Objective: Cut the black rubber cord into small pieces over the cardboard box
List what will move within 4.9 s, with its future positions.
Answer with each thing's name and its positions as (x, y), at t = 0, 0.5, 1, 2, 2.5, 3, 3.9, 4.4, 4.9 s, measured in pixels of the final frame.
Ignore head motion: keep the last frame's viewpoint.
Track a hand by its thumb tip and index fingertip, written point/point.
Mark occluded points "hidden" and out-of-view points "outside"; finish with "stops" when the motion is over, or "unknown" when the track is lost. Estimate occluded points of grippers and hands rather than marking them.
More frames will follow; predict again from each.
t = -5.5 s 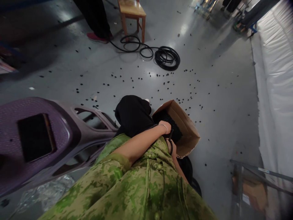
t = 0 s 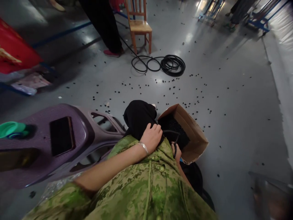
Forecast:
black rubber cord: (165, 131) (150, 132) (170, 97) (154, 127) stops
left hand: (160, 134)/(160, 133) (131, 140)/(127, 139) (167, 99)/(163, 96) (172, 134)/(172, 133) (171, 135)/(172, 134) (171, 134)/(172, 132) (172, 136)/(173, 134) (169, 137)/(171, 135) (172, 134)/(172, 132)

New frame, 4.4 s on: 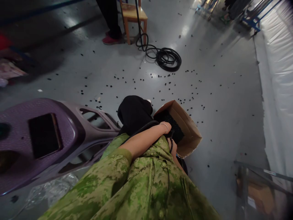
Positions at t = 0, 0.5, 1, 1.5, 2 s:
left hand: (165, 133)/(167, 131) (168, 130)/(168, 128) stops

